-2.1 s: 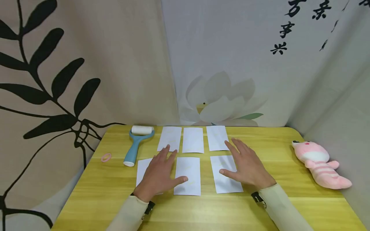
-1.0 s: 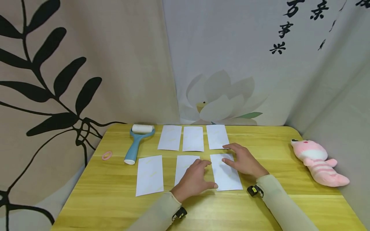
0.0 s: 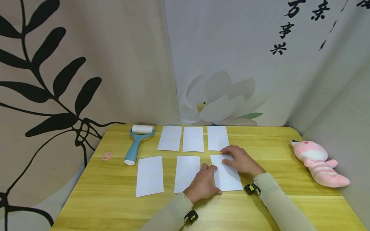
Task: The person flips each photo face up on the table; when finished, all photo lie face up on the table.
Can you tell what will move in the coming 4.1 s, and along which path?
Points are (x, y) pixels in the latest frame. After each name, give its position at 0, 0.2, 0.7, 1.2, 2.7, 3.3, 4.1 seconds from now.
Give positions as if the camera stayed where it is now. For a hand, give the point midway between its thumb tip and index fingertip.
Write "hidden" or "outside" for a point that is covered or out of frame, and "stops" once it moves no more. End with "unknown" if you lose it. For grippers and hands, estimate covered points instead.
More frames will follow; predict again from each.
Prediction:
left hand: (216, 180) (215, 179) (213, 174) (211, 171) (220, 167) (212, 167) (209, 166)
right hand: (219, 156) (218, 156) (219, 155) (224, 153) (211, 151) (219, 155) (228, 160)

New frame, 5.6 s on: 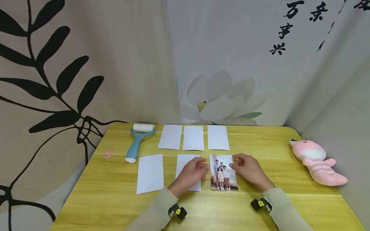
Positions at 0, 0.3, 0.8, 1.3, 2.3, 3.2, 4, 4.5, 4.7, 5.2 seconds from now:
autumn dog photo: (187, 172) (187, 172) (187, 172) (187, 172) (189, 172) (188, 165) (192, 166) (193, 162) stops
left hand: (204, 163) (196, 165) (182, 168) (182, 177) (181, 177) (177, 162) (180, 163) (185, 164) (188, 161) (191, 160)
right hand: (227, 161) (223, 157) (208, 152) (193, 152) (188, 155) (196, 150) (199, 163) (196, 159) (194, 158) (187, 158)

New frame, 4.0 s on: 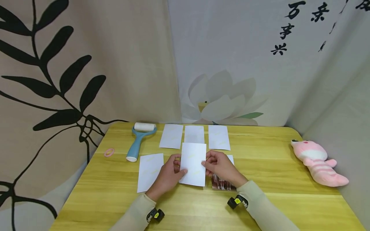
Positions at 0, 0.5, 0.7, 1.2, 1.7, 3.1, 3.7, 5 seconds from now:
left hand: (181, 163) (186, 163) (189, 160) (192, 160) (188, 160) (178, 160) (179, 164) (175, 165)
right hand: (199, 162) (197, 158) (195, 157) (188, 157) (186, 156) (201, 160) (200, 162) (199, 164)

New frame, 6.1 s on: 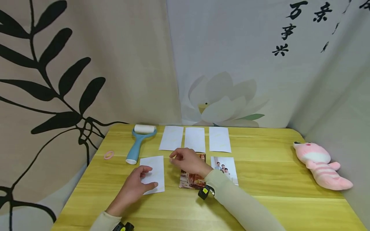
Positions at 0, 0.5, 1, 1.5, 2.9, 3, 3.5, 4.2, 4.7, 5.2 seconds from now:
family portrait photo: (152, 175) (152, 175) (151, 175) (152, 175) (158, 174) (158, 173) (162, 166) (166, 169) (167, 168) (170, 163)
left hand: (152, 176) (149, 176) (145, 180) (144, 180) (144, 169) (144, 167) (146, 163) (153, 165) (160, 163) (162, 161)
right hand: (167, 159) (158, 153) (154, 156) (153, 159) (163, 154) (164, 154) (169, 164) (172, 165) (166, 163) (160, 159)

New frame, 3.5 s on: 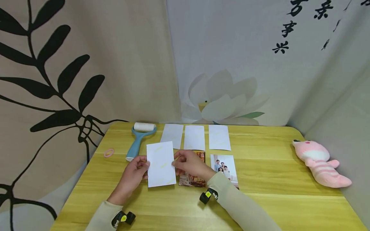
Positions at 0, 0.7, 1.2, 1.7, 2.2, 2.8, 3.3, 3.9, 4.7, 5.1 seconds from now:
family portrait photo: (161, 164) (165, 167) (167, 166) (170, 161) (168, 160) (167, 159) (167, 162) (166, 167) stops
left hand: (146, 161) (153, 163) (160, 161) (162, 159) (159, 158) (153, 159) (151, 160) (151, 164) stops
right hand: (169, 162) (172, 163) (166, 161) (160, 157) (161, 156) (175, 151) (176, 157) (173, 163) (171, 166) (171, 165)

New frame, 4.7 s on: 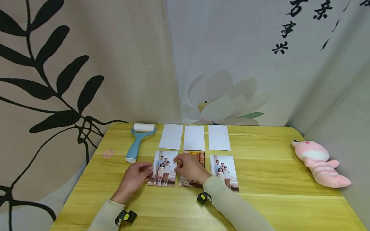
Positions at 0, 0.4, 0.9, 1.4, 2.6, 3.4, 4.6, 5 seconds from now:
left hand: (148, 166) (149, 164) (163, 155) (183, 149) (209, 140) (210, 144) (210, 139) (208, 139)
right hand: (171, 166) (171, 166) (182, 159) (198, 153) (216, 127) (218, 128) (224, 119) (224, 122)

